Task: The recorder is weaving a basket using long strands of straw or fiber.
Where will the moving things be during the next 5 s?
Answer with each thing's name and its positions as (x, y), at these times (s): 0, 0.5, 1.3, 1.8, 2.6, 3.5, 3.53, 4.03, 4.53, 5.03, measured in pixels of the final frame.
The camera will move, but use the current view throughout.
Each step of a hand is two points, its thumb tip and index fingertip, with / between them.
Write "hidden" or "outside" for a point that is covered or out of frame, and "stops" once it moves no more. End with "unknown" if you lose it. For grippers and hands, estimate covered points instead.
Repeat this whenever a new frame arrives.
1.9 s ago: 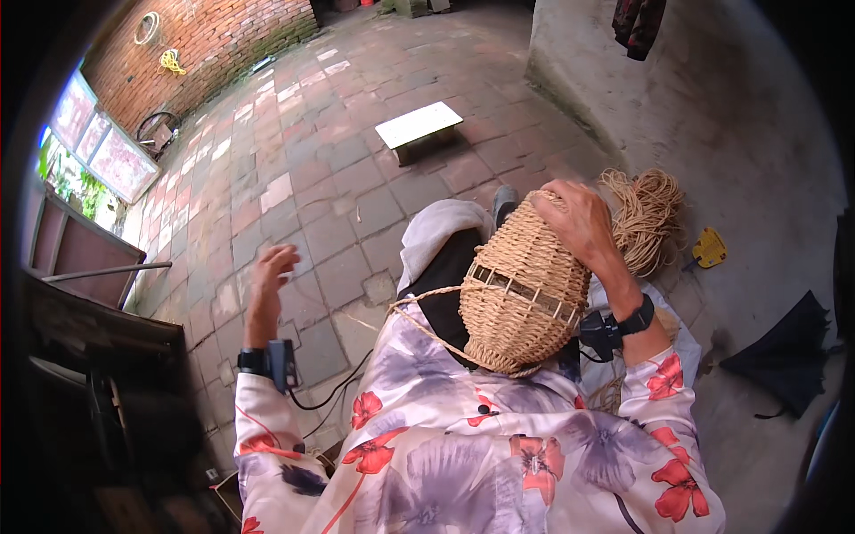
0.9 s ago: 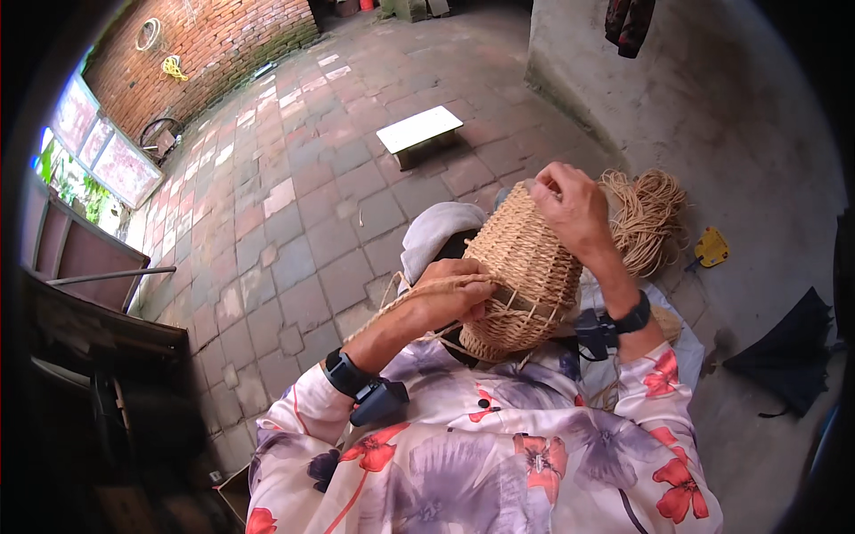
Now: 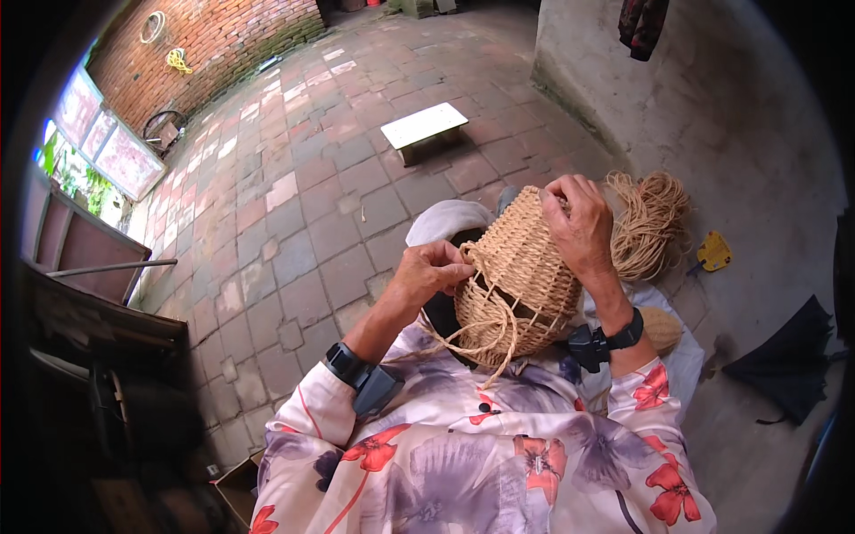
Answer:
woven straw basket: (520, 278) (521, 274) (512, 279) (511, 279) (524, 282) (563, 280) (563, 282) (549, 288) (542, 291) (542, 288)
long straw weaving strand: (474, 287) (494, 294) (380, 277) (398, 271) (405, 282) (502, 265) (502, 266) (459, 245) (452, 259) (442, 259)
left hand: (470, 267)/(464, 269) (473, 277)/(472, 278) (297, 255)/(289, 235) (351, 262)/(352, 276) (369, 260)/(368, 252) (503, 276)/(499, 264) (494, 271)/(492, 260) (426, 242)/(434, 225) (449, 246)/(441, 251) (455, 313)/(453, 308)
right hand: (548, 195)/(556, 196) (541, 185)/(553, 184) (519, 188)/(527, 192) (513, 193)/(520, 192) (547, 203)/(547, 197) (616, 222)/(614, 220) (616, 222)/(612, 222) (591, 222)/(604, 206) (579, 229)/(596, 206) (581, 228)/(596, 206)

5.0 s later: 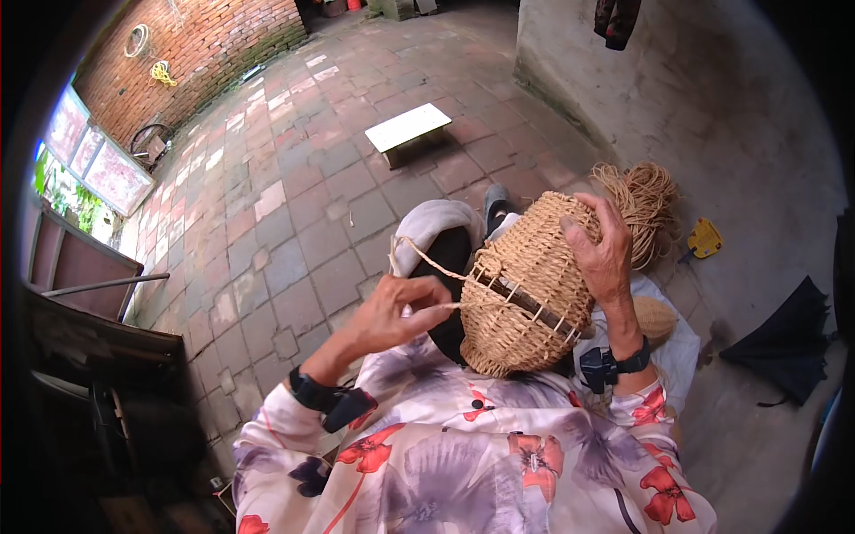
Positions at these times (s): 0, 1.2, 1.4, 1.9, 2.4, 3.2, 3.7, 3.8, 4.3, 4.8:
woven straw basket: (529, 284) (528, 286) (528, 286) (529, 283) (506, 261) (497, 263) (501, 265) (502, 265) (502, 261) (513, 243)
long straw weaving strand: (427, 260) (464, 277) (468, 259) (467, 254) (466, 244) (342, 279) (437, 276) (443, 280) (451, 245) (474, 295)
left hand: (442, 314)/(440, 309) (476, 277)/(474, 270) (477, 278)/(469, 274) (482, 275)/(484, 238) (479, 263)/(475, 227) (246, 273)/(248, 266) (416, 273)/(425, 264) (427, 283)/(435, 274) (443, 248)/(443, 250) (465, 260)/(447, 260)
right hand: (566, 222)/(580, 199) (561, 222)/(576, 198) (559, 223)/(575, 198) (547, 223)/(564, 197) (517, 194)/(526, 176) (518, 193)/(528, 174) (528, 197)/(536, 178) (529, 198)/(538, 179) (528, 196)/(535, 176) (527, 196)/(535, 167)

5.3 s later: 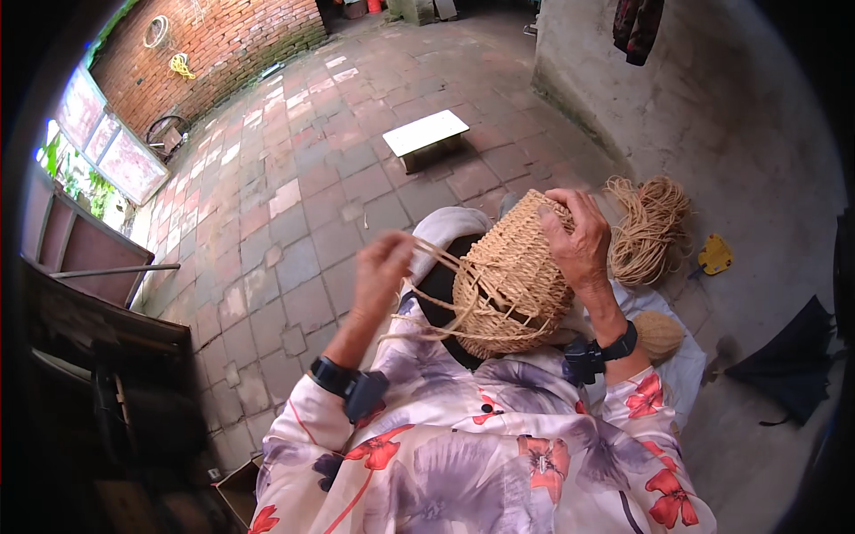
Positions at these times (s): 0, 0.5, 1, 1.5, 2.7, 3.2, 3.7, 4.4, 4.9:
long straw weaving strand: (441, 260) (441, 295) (463, 269) (488, 304) (390, 276) (381, 266) (445, 279) (460, 262) (455, 257)
left hand: (409, 245)/(413, 247) (441, 257)/(446, 258) (474, 259)/(471, 262) (492, 268)/(487, 278) (336, 271)/(337, 282) (317, 249)/(316, 257) (422, 269)/(428, 289) (460, 273)/(461, 275) (472, 281)/(468, 284)
right hand: (546, 211)/(553, 199) (564, 220)/(567, 204) (568, 224)/(571, 206) (549, 193)/(552, 187) (521, 203)/(528, 193) (518, 206)/(528, 193) (549, 213)/(554, 195) (562, 223)/(565, 201) (550, 226)/(558, 200)

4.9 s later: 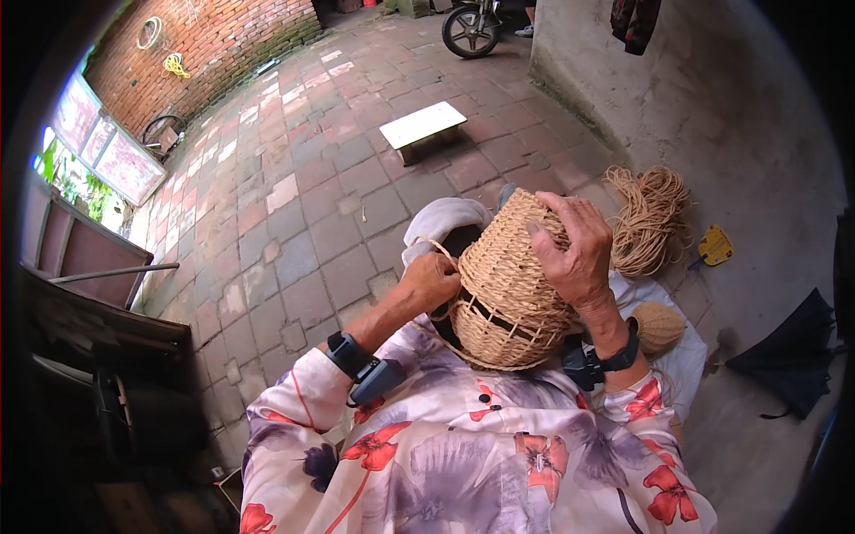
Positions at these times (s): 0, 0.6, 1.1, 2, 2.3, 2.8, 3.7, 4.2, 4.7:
long straw weaving strand: (445, 254) (423, 256) (376, 275) (445, 247) (438, 250) (429, 258) (489, 293) (488, 308) (491, 288)
left hand: (463, 278)/(459, 281) (388, 247)/(381, 247) (289, 257)/(295, 255) (457, 265)/(449, 274) (455, 274)/(451, 283) (482, 274)/(476, 299) (452, 266)/(449, 268) (458, 279)/(457, 288) (444, 256)/(444, 263)
right hand: (540, 223)/(548, 195) (521, 192)/(527, 187) (526, 194)/(530, 190) (529, 195)/(533, 190) (527, 197)/(530, 189) (518, 183)/(527, 179) (530, 191)/(534, 188) (522, 192)/(529, 186) (506, 185)/(518, 183)

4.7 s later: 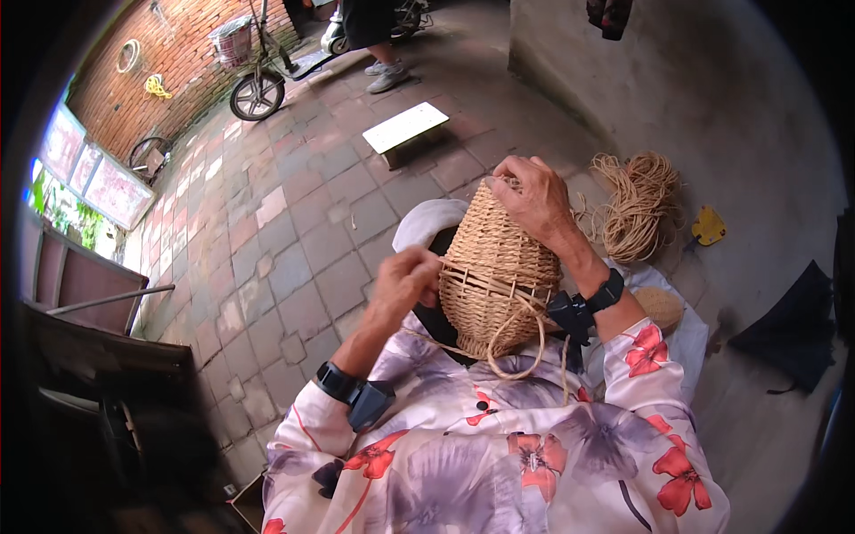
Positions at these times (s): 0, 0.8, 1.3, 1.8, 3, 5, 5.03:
woven straw basket: (500, 270) (503, 269) (502, 269) (503, 269) (505, 263) (510, 251) (508, 250)
long straw weaving strand: (488, 287) (435, 274) (415, 263) (447, 278) (349, 294) (415, 240) (417, 240)
left hand: (438, 259)/(438, 267) (414, 280)/(413, 263) (364, 264)/(370, 258) (432, 281)/(430, 283) (277, 241)/(287, 230) (477, 258)/(467, 261) (481, 259)/(473, 263)
right hand: (494, 182)/(506, 179) (504, 183)/(513, 180) (501, 184)/(510, 179) (503, 184)/(511, 179) (520, 184)/(526, 174) (527, 167)/(529, 162) (520, 165)/(523, 161)

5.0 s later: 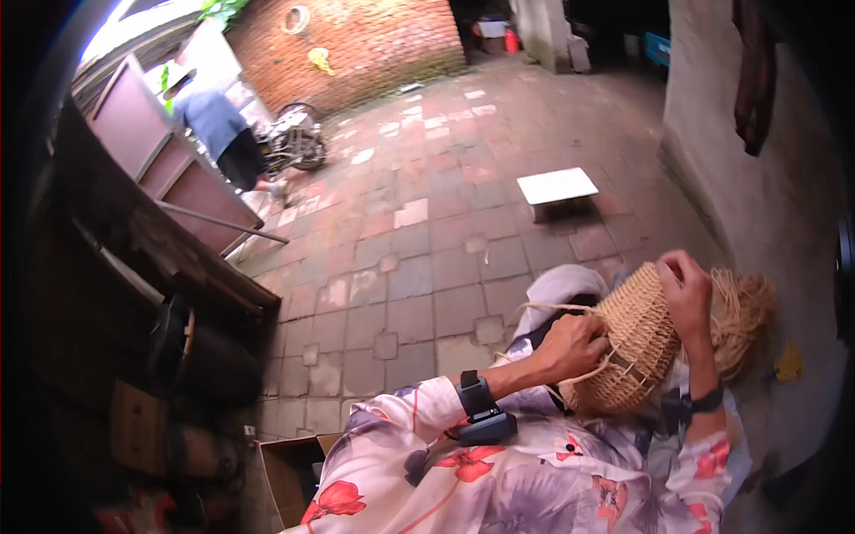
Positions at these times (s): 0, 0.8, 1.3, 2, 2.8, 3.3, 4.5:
long straw weaving strand: (554, 307) (569, 291) (585, 300) (593, 303) (543, 313) (569, 320) (495, 308)
left hand: (601, 341)/(592, 341) (526, 291)/(528, 299) (584, 315)/(581, 319) (578, 323)/(590, 294) (513, 303)/(522, 296) (557, 322)/(558, 317) (451, 299)/(442, 299)
right hand: (658, 270)/(661, 267) (647, 269)/(652, 266) (649, 268)/(654, 265) (645, 257)/(652, 256) stops

